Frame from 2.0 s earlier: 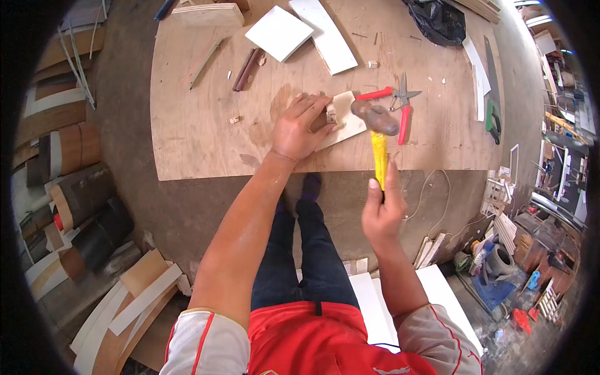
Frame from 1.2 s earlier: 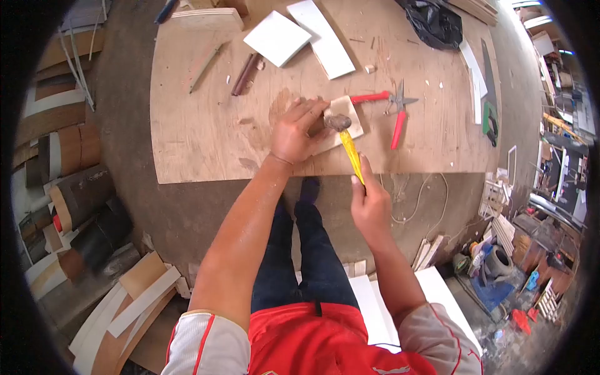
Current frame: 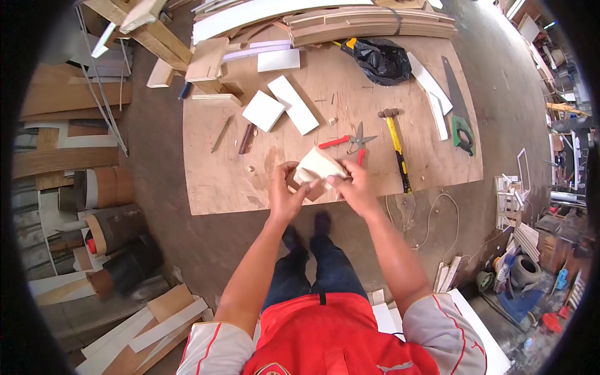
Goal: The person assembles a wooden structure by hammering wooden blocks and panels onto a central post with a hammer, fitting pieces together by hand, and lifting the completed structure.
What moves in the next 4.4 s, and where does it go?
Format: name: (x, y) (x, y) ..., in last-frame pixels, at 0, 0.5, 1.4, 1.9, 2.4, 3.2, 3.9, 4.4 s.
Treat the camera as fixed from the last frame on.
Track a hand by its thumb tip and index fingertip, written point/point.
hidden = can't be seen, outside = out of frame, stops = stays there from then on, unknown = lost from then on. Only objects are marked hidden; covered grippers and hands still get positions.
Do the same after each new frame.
square plywood panel with small block: (319, 172) (242, 236) (161, 311) (199, 362) outside (131, 331) (87, 247) (140, 163)
left hand: (312, 182)/(296, 164) (240, 237)/(217, 229) (140, 293)/(160, 275) (182, 356)/(199, 351) (194, 368)/(212, 363) (104, 324)/(115, 300) (74, 228)/(94, 224) (121, 135)/(139, 136)
right hand: (330, 178)/(333, 167) (282, 246)/(259, 250) (158, 322)/(150, 320) (200, 368)/(210, 371) outside (144, 343)/(141, 336) (96, 270)/(86, 261) (132, 174)/(139, 164)

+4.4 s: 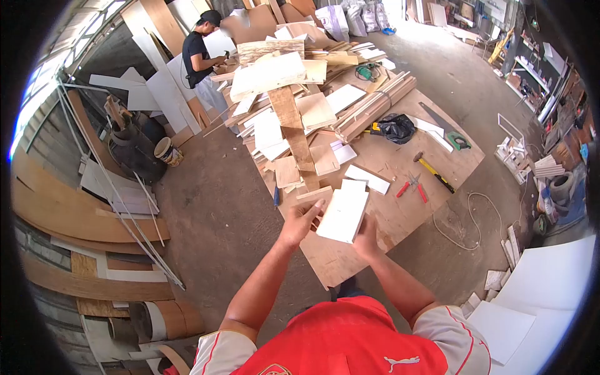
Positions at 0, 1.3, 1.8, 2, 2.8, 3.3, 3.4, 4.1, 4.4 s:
square plywood panel with small block: (343, 216) (307, 163) stops
wooden post with shelves: (293, 136) (293, 136) (306, 122) stops
left hand: (319, 202)/(322, 206) (285, 158)/(296, 149) (295, 166)/(301, 152) (297, 165)/(303, 148) (297, 167)/(305, 154) (299, 167)/(304, 155) (298, 167)/(304, 155) (294, 167)/(303, 151) (292, 168)/(303, 149)
right hand: (340, 224)/(345, 215) (295, 163)/(308, 159) (299, 164)/(315, 156) (301, 163)/(317, 156) (300, 164)/(315, 154) (300, 165)/(316, 154) (300, 165)/(316, 154) (296, 160)/(312, 151) (298, 160)/(315, 150)

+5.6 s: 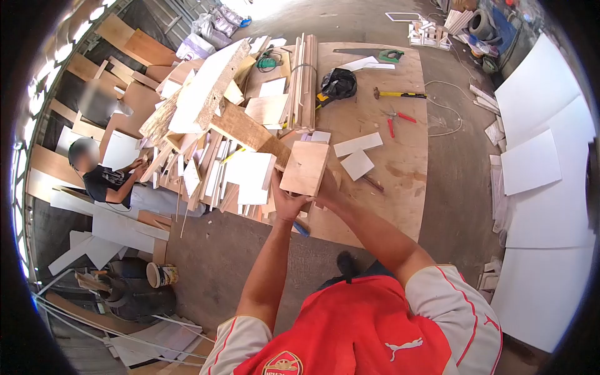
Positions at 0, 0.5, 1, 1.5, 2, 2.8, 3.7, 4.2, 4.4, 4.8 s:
square plywood panel with small block: (305, 169) (297, 168) (313, 172) (330, 168) (352, 180) (383, 240) (384, 217) (392, 207) (403, 196) (406, 220)
wooden post with shelves: (267, 143) (261, 151) (275, 160) (298, 162) (322, 177) (367, 246) (370, 221) (365, 220) (363, 213) (368, 228)
left hand: (316, 197)/(281, 160) (303, 193)/(270, 165) (309, 193)/(294, 177) (322, 188)/(314, 175) (350, 197)/(340, 189) (392, 259)/(377, 247) (390, 234)/(381, 216) (386, 232)/(382, 215) (390, 228)/(384, 212) (402, 224)/(393, 218)
right hand: (295, 185)/(296, 166) (291, 180)/(290, 169) (313, 184)/(312, 178) (331, 182)/(333, 176) (357, 193)/(357, 186) (398, 244)/(396, 239) (393, 212)/(390, 207) (397, 210)/(392, 203) (404, 207)/(396, 197) (411, 230)/(405, 222)

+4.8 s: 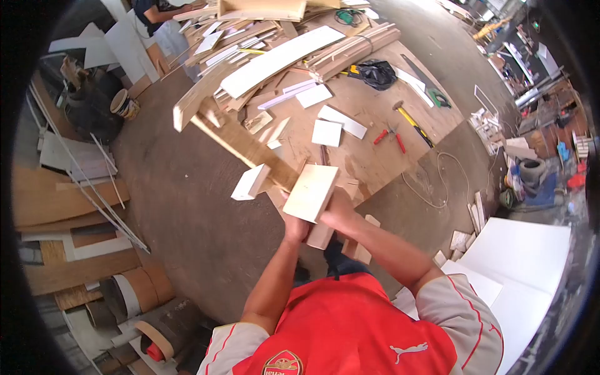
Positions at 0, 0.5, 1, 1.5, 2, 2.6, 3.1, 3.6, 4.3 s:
square plywood panel with small block: (311, 193) (359, 182) (349, 189) (339, 183) (312, 182) (294, 182) (285, 178) (298, 188) (348, 148)
wooden post with shelves: (277, 169) (272, 198) (271, 199) (268, 196) (266, 190) (258, 190) (257, 186) (260, 196) (250, 148)
left hand: (305, 192)/(305, 184) (263, 209)/(283, 199) (258, 205)/(283, 194) (259, 203)/(285, 194) (266, 198)/(284, 187) (247, 205)/(285, 177) (250, 201)/(283, 174) (246, 210)/(282, 179) (231, 159)/(247, 144)
right hand: (306, 204)/(309, 194) (348, 185)/(347, 179) (332, 189)/(331, 181) (323, 190)/(325, 179) (308, 193)/(308, 180) (290, 200)/(294, 185) (289, 204)/(301, 187) (298, 209)/(306, 197) (348, 162)/(349, 152)

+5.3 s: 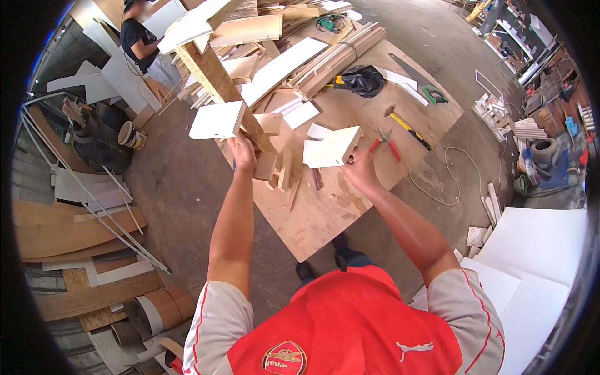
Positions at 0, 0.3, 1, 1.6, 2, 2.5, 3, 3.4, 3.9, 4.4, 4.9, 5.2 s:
square plywood panel with small block: (332, 148) (328, 147) (319, 149) (323, 145) (323, 146) (326, 184) (351, 265) (381, 258) (430, 192) (386, 193) (362, 165) (352, 163)
left hand: (231, 128)/(237, 124) (248, 135)/(242, 129) (235, 143)/(241, 138) (231, 154)/(234, 145) (309, 171)/(296, 152) (320, 202)/(330, 190) (341, 279)/(352, 262) (373, 271)/(378, 253) (415, 214)/(416, 195) (382, 196)/(385, 194) (367, 161)/(364, 173) (354, 163)/(351, 169)
right hand: (337, 159)/(333, 151) (330, 158)/(330, 153) (320, 164)/(319, 156) (325, 156)/(326, 154) (334, 160)/(335, 161) (339, 207)/(355, 201) (365, 284)/(378, 281) (398, 279)/(409, 275) (445, 204)/(447, 194) (405, 190)/(403, 184) (373, 162)/(370, 158) (362, 134)/(360, 130)

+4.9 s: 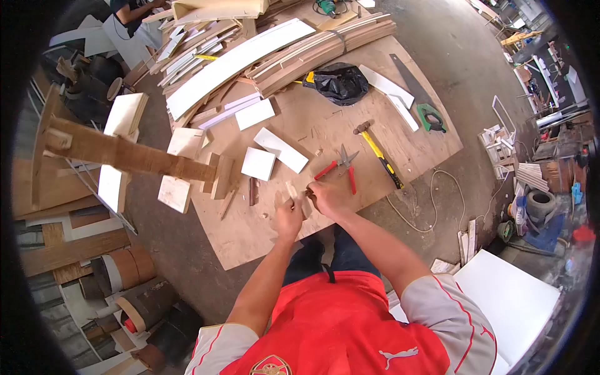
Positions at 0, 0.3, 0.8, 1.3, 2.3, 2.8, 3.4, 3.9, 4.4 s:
yellow-handled hammer: (378, 152) (378, 152) (378, 152) (378, 152) (378, 152) (378, 152) (378, 152) (375, 149) (333, 189)
square plywood panel with small block: (295, 197) (291, 188) stops
small metal nail: hidden (302, 135) (307, 154) (313, 175) (303, 181) (303, 182) (303, 181) hidden hidden
left hand: (300, 196)/(297, 206) (292, 189)/(288, 193) (294, 185)/(287, 187) stops
right hand: (312, 195)/(310, 189) (313, 154)/(313, 148) (299, 139)/(301, 137) (312, 176)/(311, 173) (309, 181)/(305, 178) (311, 183)/(306, 181) (310, 185)/(306, 179) (376, 156)/(386, 153) (344, 203)/(341, 187)

